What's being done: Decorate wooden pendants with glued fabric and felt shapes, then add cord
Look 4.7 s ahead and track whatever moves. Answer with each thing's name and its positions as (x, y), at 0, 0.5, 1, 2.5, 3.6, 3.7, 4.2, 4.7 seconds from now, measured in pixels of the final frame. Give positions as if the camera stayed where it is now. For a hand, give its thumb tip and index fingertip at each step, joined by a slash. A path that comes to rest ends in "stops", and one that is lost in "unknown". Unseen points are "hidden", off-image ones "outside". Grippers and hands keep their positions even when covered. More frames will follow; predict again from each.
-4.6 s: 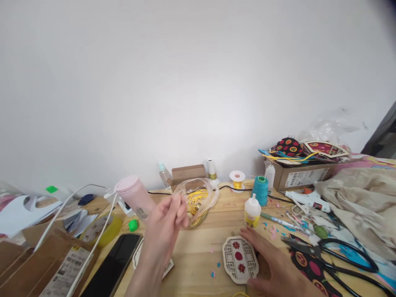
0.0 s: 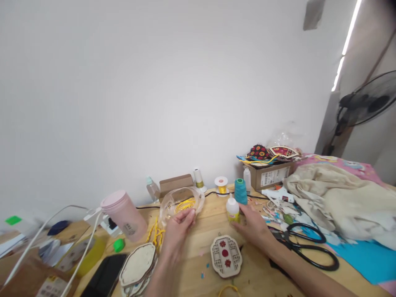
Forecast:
white glue bottle with yellow label: (233, 210) (230, 202) (243, 200) (232, 217) (231, 219) (232, 218) (232, 218) (238, 208)
left hand: (196, 210)/(195, 210) (191, 220)/(194, 230) (198, 225)/(200, 227) (212, 236)/(213, 241) (217, 243)/(219, 251) (217, 243)/(219, 251) (216, 243)/(218, 250) (215, 241)/(218, 246)
right hand: (234, 222)/(232, 205) (236, 210)/(233, 197) (246, 200)/(245, 201) (221, 237)/(225, 224) (221, 240)/(224, 228) (221, 239)/(224, 227) (222, 239)/(224, 227) (227, 227)/(232, 214)

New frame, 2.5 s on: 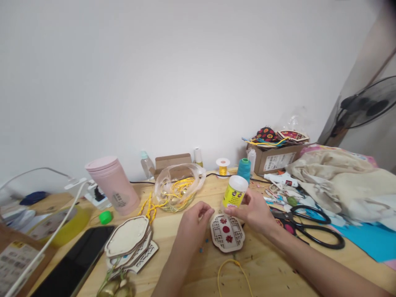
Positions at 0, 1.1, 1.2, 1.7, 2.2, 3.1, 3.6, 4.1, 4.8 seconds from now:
white glue bottle with yellow label: (235, 194) (233, 196) (234, 195) (234, 195) (242, 186) (251, 180) stops
left hand: (214, 210)/(215, 215) (218, 217)/(221, 224) (218, 217)/(220, 225) (217, 217)/(219, 225) (217, 214)/(219, 221) (223, 214)/(228, 217) (220, 233)/(228, 219) (223, 234)/(226, 218) (225, 237)/(226, 219)
right hand: (225, 210)/(229, 198) (224, 214)/(227, 202) (224, 212)/(228, 201) (225, 212)/(228, 201) (232, 200)/(237, 188) (253, 177)/(250, 176) (256, 175)/(252, 175) stops

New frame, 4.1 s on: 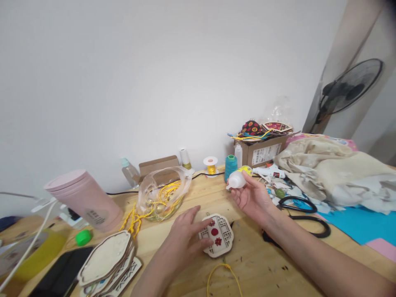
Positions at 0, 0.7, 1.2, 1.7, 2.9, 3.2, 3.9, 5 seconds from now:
white glue bottle with yellow label: (239, 177) (240, 177) (243, 174) (254, 167) (249, 171) (248, 171) (228, 187) (220, 211)
left hand: (210, 240)/(214, 221) (213, 243)/(214, 223) (185, 214)/(194, 199) (139, 182)/(135, 186) (169, 191)/(167, 188) (166, 187)/(164, 185) (148, 188)/(155, 191) (194, 230)/(202, 240)
right hand: (240, 172)/(235, 174) (240, 172)/(236, 174) (246, 170)/(239, 170) (262, 163)/(246, 160) (255, 166)/(239, 167) (253, 167)/(238, 167) (226, 197)/(224, 190) (213, 236)/(216, 218)

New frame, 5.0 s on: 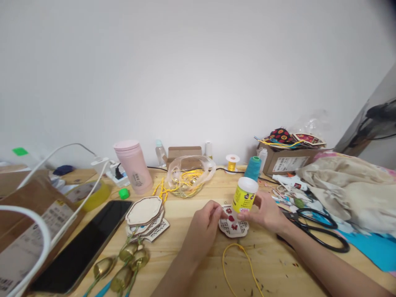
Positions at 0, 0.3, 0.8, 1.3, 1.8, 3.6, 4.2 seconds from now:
white glue bottle with yellow label: (244, 197) (243, 198) (247, 193) (265, 176) (268, 176) (269, 174) (275, 172)
left hand: (221, 206)/(226, 216) (224, 208)/(229, 219) (225, 209)/(230, 217) (235, 224)/(240, 222) (233, 216)/(238, 216) (226, 255)/(226, 224) (225, 247)/(234, 224)
right hand: (237, 215)/(239, 202) (237, 217)/(239, 205) (242, 211)/(242, 195) (271, 176)/(260, 175) (273, 175)/(261, 172) (276, 173)/(262, 171) (281, 170)/(267, 168)

